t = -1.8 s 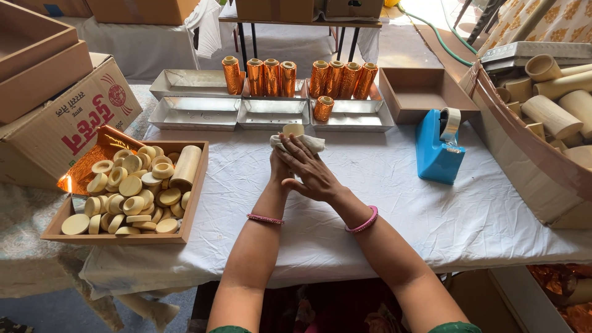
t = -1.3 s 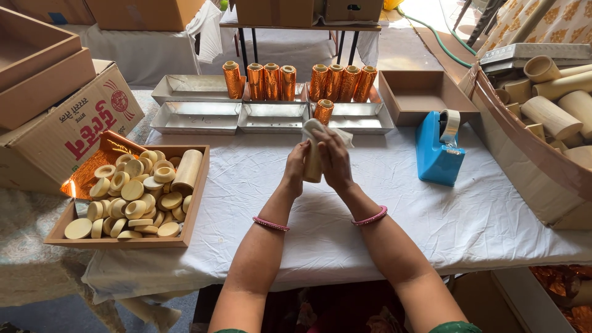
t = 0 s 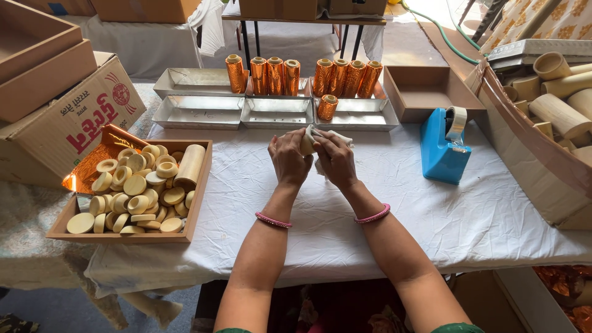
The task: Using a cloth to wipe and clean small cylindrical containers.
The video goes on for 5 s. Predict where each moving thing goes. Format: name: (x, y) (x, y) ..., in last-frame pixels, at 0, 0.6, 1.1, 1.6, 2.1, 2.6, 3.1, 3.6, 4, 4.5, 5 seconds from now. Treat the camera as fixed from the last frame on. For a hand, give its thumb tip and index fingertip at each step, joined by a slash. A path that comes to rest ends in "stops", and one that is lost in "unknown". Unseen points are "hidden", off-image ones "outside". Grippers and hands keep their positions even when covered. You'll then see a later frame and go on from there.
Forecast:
pale bamboo cylindrical container: (306, 145) (303, 147) (303, 147) (316, 146) (294, 142) (307, 154) (310, 157) (310, 163) (298, 142) (285, 141) (289, 139)
white wiping cloth: (327, 143) (320, 146) (322, 145) (324, 161) (320, 135) (324, 140) (338, 132) (338, 129) (312, 140) (296, 156) (310, 156)
left hand: (310, 148)/(304, 128) (312, 144)/(305, 128) (313, 147)/(307, 129) (321, 155)/(317, 130) (300, 135)/(291, 123) (298, 132)/(307, 128) (308, 136)/(312, 136) (309, 135)/(314, 140) (283, 136)/(299, 133) (274, 134)/(270, 126) (279, 130)/(275, 131)
right hand: (314, 144)/(313, 136) (313, 146)/(313, 140) (314, 145)/(314, 138) (329, 133)/(324, 126) (297, 159)/(295, 136) (307, 153)/(318, 120) (311, 153)/(320, 118) (311, 152)/(319, 119) (288, 178)/(286, 139) (297, 158)/(297, 136) (308, 147)/(306, 132)

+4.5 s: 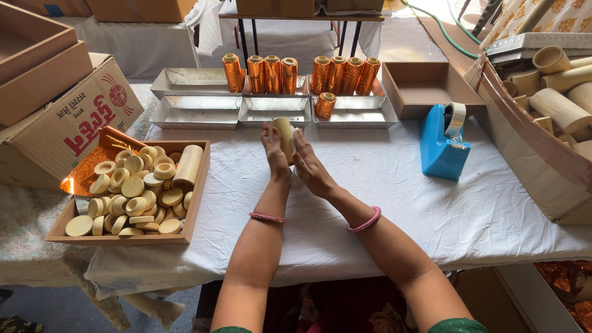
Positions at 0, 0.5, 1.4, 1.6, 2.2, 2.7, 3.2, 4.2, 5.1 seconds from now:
pale bamboo cylindrical container: (284, 138) (288, 136) (285, 137) (283, 140) (293, 141) (298, 132) (309, 144) (308, 150) (318, 152)
white wiping cloth: (296, 154) (309, 153) (314, 151) (312, 137) (311, 160) (326, 148) (324, 134) (323, 137) (321, 144)
left hand: (273, 132)/(269, 123) (278, 127)/(275, 128) (287, 128)/(268, 130) (280, 129)/(273, 134) (282, 129)/(265, 124) (310, 137)/(286, 117) (314, 149)/(313, 131) (312, 150)/(314, 133) (321, 157)/(323, 138)
right hand: (296, 155)/(296, 133) (308, 144)/(305, 129) (309, 150)/(311, 140) (301, 155)/(297, 134) (307, 145)/(301, 133) (318, 136)/(324, 130) (318, 141)/(322, 115) (317, 140)/(317, 118) (331, 133)/(324, 134)

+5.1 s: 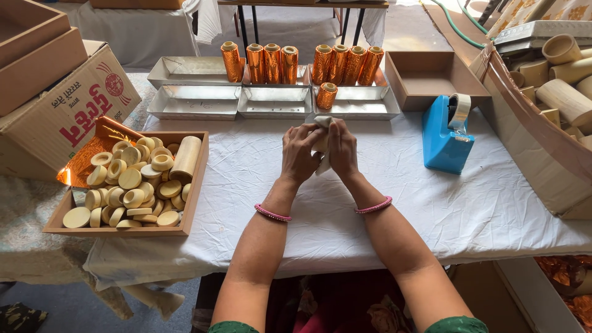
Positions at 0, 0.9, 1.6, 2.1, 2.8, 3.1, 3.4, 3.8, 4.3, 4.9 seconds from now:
pale bamboo cylindrical container: (319, 143) (302, 141) (325, 149) (331, 156) (321, 150) (301, 151) (319, 158) (271, 137) (284, 130) (308, 158)
white wiping cloth: (323, 135) (318, 125) (332, 140) (344, 156) (328, 129) (316, 126) (342, 120) (286, 149) (305, 150) (318, 123)
left hand: (323, 149)/(324, 129) (300, 124)/(306, 119) (330, 158)/(326, 135) (331, 169)/(335, 141) (334, 147)/(323, 129) (294, 126)/(303, 118) (317, 130)/(322, 129) (254, 128)/(262, 126) (277, 122)/(264, 119) (308, 133)/(315, 137)
right hand: (333, 124)/(325, 125) (308, 152)/(311, 117) (333, 124)/(321, 126) (332, 126)/(323, 136) (346, 115)/(324, 113) (296, 146)/(296, 118) (330, 122)/(339, 99) (286, 160)/(273, 141) (307, 139)/(301, 132) (313, 134)/(324, 109)

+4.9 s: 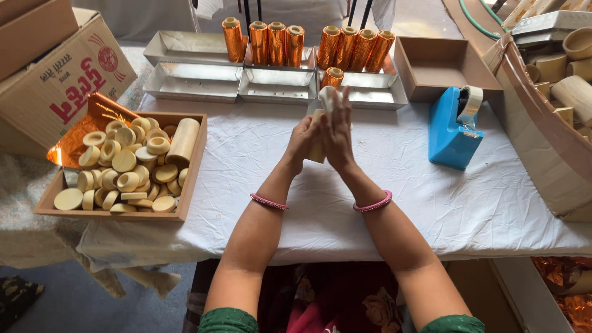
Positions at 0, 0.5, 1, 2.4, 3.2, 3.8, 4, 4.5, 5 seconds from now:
pale bamboo cylindrical container: (316, 141) (296, 130) (311, 136) (332, 132) (321, 136) (283, 119) (292, 116) (296, 121) (302, 122)
white wiping cloth: (329, 104) (310, 119) (318, 111) (333, 117) (329, 116) (299, 120) (314, 145) (320, 115) (327, 114)
left hand: (317, 114)/(324, 119) (284, 112)/(300, 109) (305, 114)/(310, 109) (332, 135)/(332, 115) (320, 111)/(325, 111) (280, 104)/(273, 112) (292, 104)/(268, 99) (313, 116)/(301, 101) (315, 119)/(305, 104)
right hand: (323, 115)/(336, 89) (297, 146)/(297, 113) (311, 129)/(316, 100) (348, 102)/(323, 105) (340, 107)/(331, 97) (304, 131)/(299, 115) (321, 122)/(312, 119) (312, 127)/(308, 113) (317, 126)/(311, 113)

